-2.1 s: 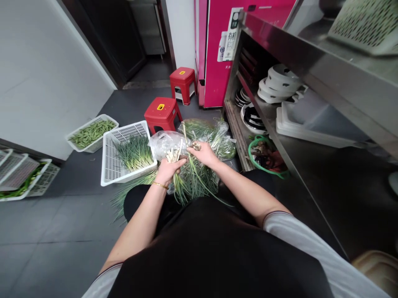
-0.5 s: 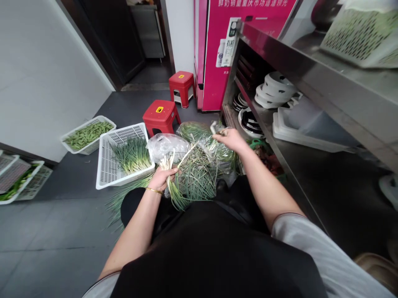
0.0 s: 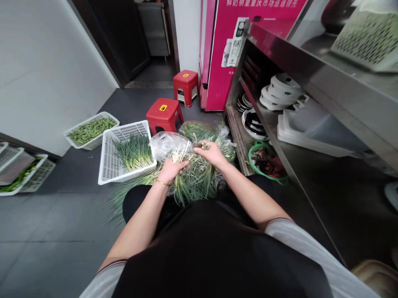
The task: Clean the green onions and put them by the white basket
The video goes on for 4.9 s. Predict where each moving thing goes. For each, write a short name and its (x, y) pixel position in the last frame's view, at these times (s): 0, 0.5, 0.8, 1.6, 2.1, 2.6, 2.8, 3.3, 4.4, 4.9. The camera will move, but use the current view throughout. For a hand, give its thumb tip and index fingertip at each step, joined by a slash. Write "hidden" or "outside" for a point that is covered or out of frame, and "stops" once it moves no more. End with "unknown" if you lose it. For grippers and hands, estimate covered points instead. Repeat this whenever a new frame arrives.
right hand: (194, 150)/(194, 148) (210, 142)/(208, 143) (201, 154)/(197, 146) (192, 158)/(192, 158) (194, 151)/(196, 153) (187, 163)/(186, 160) (188, 162)/(188, 163) (203, 141)/(201, 140) (200, 145)/(197, 151) (190, 169)/(193, 172)

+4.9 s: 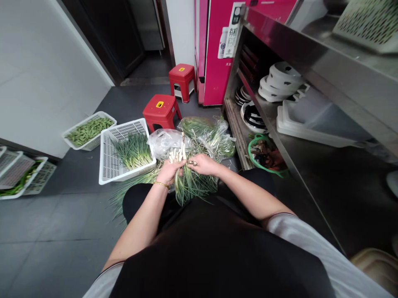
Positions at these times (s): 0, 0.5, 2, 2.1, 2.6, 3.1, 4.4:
left hand: (188, 160)/(183, 163) (191, 168)/(187, 165) (181, 167)/(179, 166) (183, 167)/(181, 166) (186, 174)/(182, 174) (189, 169)/(186, 165) (187, 169)/(183, 168)
right hand: (188, 165)/(192, 169) (191, 162)/(195, 164) (217, 135)/(218, 134) (205, 139)/(205, 135) (206, 135)/(207, 137) (188, 151)/(191, 154) (201, 137)/(204, 145)

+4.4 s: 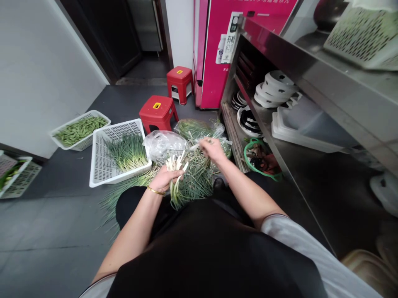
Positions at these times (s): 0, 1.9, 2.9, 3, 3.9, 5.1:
handful of unpeeled green onions: hidden hidden (196, 162) (201, 160) (217, 165) (210, 157)
left hand: (186, 172)/(181, 171) (185, 166)/(177, 169) (189, 161)/(180, 162) (185, 160)/(177, 162) (186, 160)/(178, 160) (187, 171)/(185, 166)

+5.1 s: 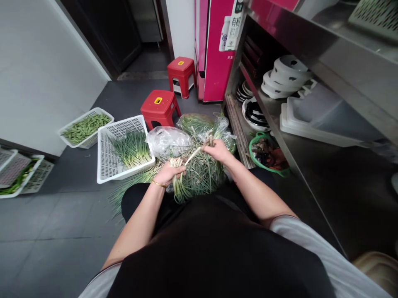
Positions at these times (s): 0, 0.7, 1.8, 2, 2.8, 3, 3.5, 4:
handful of unpeeled green onions: (211, 154) (203, 155) (199, 159) (196, 158) (212, 154) (216, 151) (198, 156) (201, 156)
left hand: (187, 169)/(186, 164) (183, 170)/(183, 167) (193, 163)/(189, 158) (192, 164)/(188, 161) (180, 163)/(175, 164) (181, 164)/(179, 165) (187, 163)/(181, 161) (182, 160)/(182, 162)
right hand: (201, 148)/(204, 151) (188, 157)/(195, 159) (188, 141)/(184, 143) (182, 143)/(180, 148) (205, 138)/(206, 143) (204, 138)/(207, 138) (185, 152)/(188, 152) (188, 155)/(188, 154)

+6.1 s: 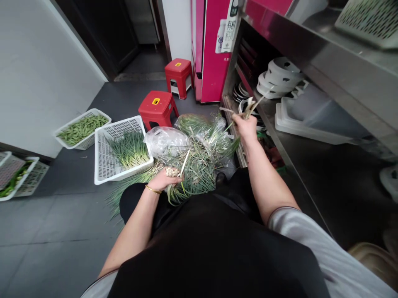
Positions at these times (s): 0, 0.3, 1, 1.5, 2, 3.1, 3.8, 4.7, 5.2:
bunch of peeled green onions: (172, 182) (175, 180) (176, 178) (163, 180) (172, 172) (168, 170) (173, 178) (167, 176) (163, 174)
handful of unpeeled green onions: (202, 147) (201, 146) (195, 151) (210, 146) (188, 166) (193, 160) (223, 133) (192, 149) (191, 154)
left hand: (183, 180)/(181, 179) (185, 178)/(183, 177) (187, 171)/(181, 169) (171, 171)/(171, 172) (182, 158)/(175, 155) (178, 155)/(174, 152) (185, 176)/(179, 172) (181, 167)/(180, 159) (166, 157)/(164, 161)

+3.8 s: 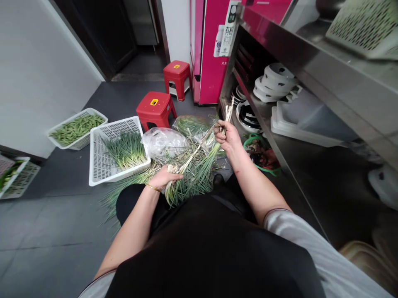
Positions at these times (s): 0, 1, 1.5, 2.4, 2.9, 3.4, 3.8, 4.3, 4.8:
bunch of peeled green onions: (172, 180) (166, 177) (161, 176) (169, 172) (171, 172) (171, 175) (173, 178) (168, 179) (170, 180)
handful of unpeeled green onions: (221, 135) (191, 150) (190, 156) (187, 165) (189, 165) (195, 163) (213, 144) (204, 145) (214, 133)
left hand: (184, 177)/(178, 173) (180, 168)/(178, 161) (165, 159)/(163, 162) (177, 159)/(172, 153) (178, 159)/(174, 155) (181, 166)/(179, 160) (182, 171)/(178, 168) (175, 172)/(172, 169) (180, 173)/(176, 169)
right hand: (218, 118)/(217, 126) (180, 155)/(184, 157) unknown

